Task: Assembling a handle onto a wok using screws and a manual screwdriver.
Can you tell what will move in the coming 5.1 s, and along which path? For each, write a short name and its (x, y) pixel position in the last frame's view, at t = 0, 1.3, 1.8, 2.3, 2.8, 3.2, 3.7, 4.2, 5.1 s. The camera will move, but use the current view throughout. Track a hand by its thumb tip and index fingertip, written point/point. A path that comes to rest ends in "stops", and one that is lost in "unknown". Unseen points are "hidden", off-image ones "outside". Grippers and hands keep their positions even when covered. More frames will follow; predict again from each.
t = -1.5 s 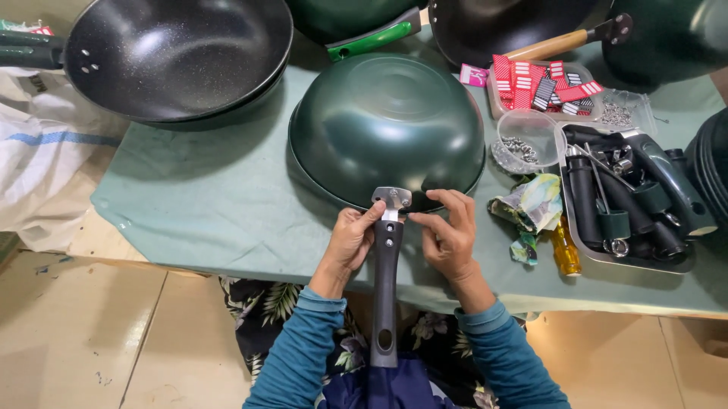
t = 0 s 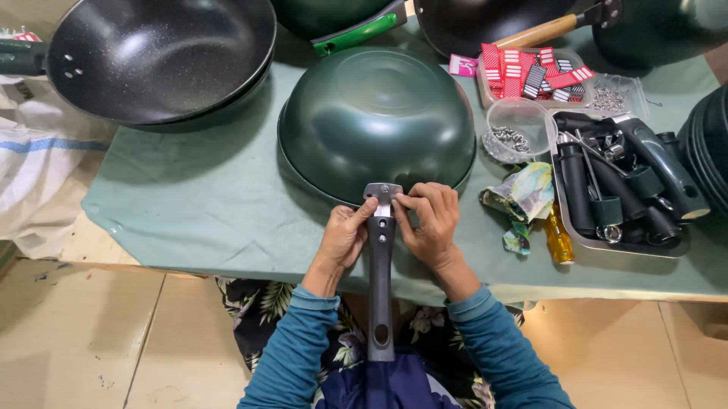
left hand: (374, 203)/(381, 207) (406, 188)/(422, 171) (499, 133)/(501, 129) (497, 126)/(489, 117) (497, 124)/(486, 118) (498, 127)/(483, 119) (492, 130)/(485, 116) (507, 125)/(514, 117) (511, 125)/(517, 111)
right hand: (397, 199)/(400, 198) (443, 182)/(441, 174) (504, 143)/(501, 121) (493, 138)/(491, 125) (489, 139)/(490, 135) (489, 138)/(489, 135) (506, 128)/(502, 124) (525, 118)/(517, 101) (525, 126)/(524, 95)

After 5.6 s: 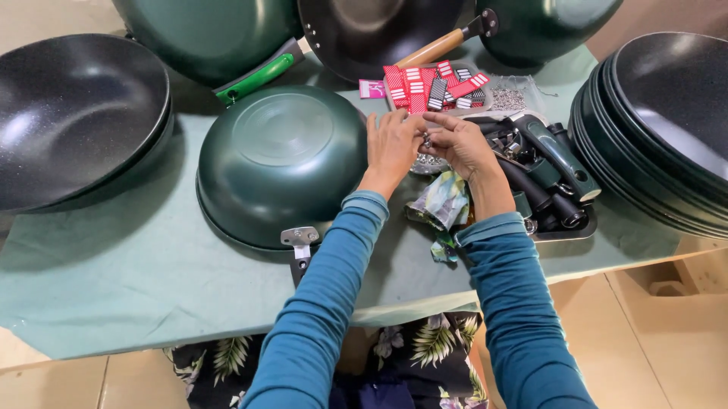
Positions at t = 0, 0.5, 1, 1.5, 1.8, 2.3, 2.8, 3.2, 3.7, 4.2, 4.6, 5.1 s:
small silver screw: (425, 140) (424, 139) (427, 139) (436, 141) hidden hidden hidden hidden hidden hidden (357, 261) (356, 277)
left hand: (421, 141)/(421, 129) (418, 140)/(419, 132) (417, 142)/(415, 136) (419, 143)/(415, 140) (414, 149)/(412, 146) (406, 145)/(405, 146) (404, 147)/(404, 149) (408, 153)/(404, 151) (407, 148)/(407, 151) (371, 152)/(376, 146) (258, 259)/(269, 249) (277, 254)/(275, 245)
right hand: (429, 137)/(424, 112) (428, 135)/(426, 112) (428, 131)/(426, 113) (438, 130)/(438, 116) (428, 137)/(421, 123) (419, 159)/(416, 156) (427, 144)/(425, 141) (419, 158)/(419, 153) (421, 147)/(425, 145) (416, 127)/(418, 121) (362, 263)/(361, 257) (353, 273)/(357, 271)

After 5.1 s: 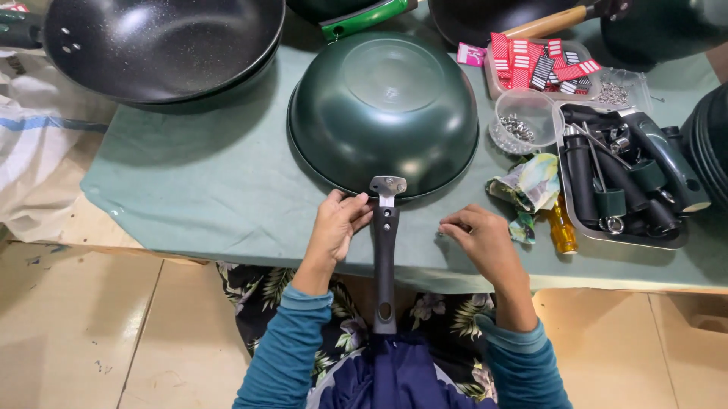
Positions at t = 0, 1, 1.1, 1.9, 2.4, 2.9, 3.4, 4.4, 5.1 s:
dark green wok with long black handle: (383, 117) (390, 104) (391, 102) (388, 105) (388, 107) (384, 111) (388, 114) stops
left hand: (365, 195)/(358, 187) (387, 166)/(382, 162) (389, 163)/(384, 159) (380, 168)/(376, 165) (377, 171)/(374, 171) (366, 177)/(361, 174) (373, 183)/(367, 177) (378, 190)/(371, 183) (377, 188)/(372, 183)
right hand: (439, 227)/(442, 226) (401, 195)/(411, 186) (400, 191)/(409, 182) (416, 203)/(420, 192) (389, 189)/(390, 172) (388, 196)/(385, 178) (398, 200)/(388, 179) (444, 237)/(439, 227) (389, 186)/(379, 183)

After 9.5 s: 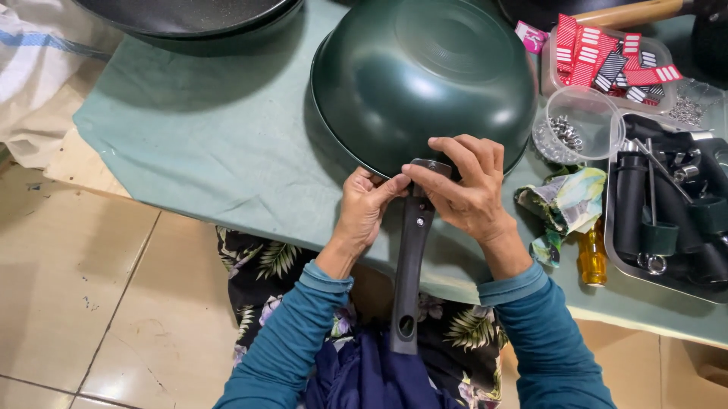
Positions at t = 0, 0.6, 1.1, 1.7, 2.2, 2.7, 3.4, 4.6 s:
right hand: (421, 171)/(406, 170) (424, 172)/(408, 171) (443, 179)/(409, 175) (444, 178)/(418, 183) (448, 179)/(413, 171) (438, 180)/(409, 171) (416, 170)/(411, 174) (492, 191)/(493, 195)

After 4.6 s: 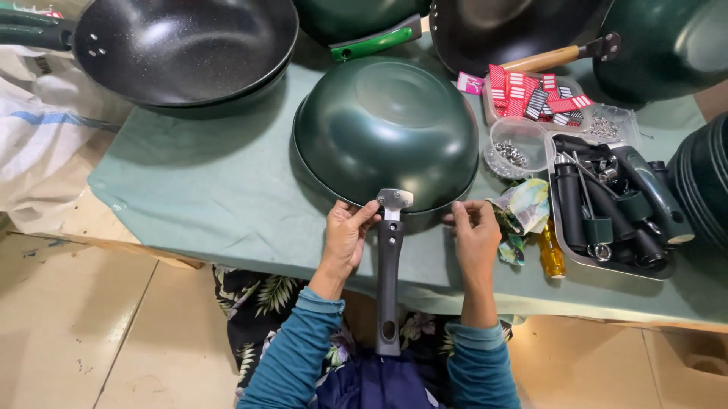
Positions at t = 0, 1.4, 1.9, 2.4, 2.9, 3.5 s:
dark green wok with long black handle: (386, 135) (375, 201) (407, 287) (439, 268) (423, 133) (407, 137)
left hand: (375, 205)/(366, 195) (295, 229)/(269, 194) (288, 242)/(272, 213) (280, 238)/(286, 240) (289, 176)/(285, 216) (308, 188)/(303, 214)
right hand: (457, 205)/(459, 208) (451, 274)/(460, 289) (504, 236)/(527, 220) (546, 218)/(549, 222) (490, 194)/(499, 190) (504, 205)/(521, 187)

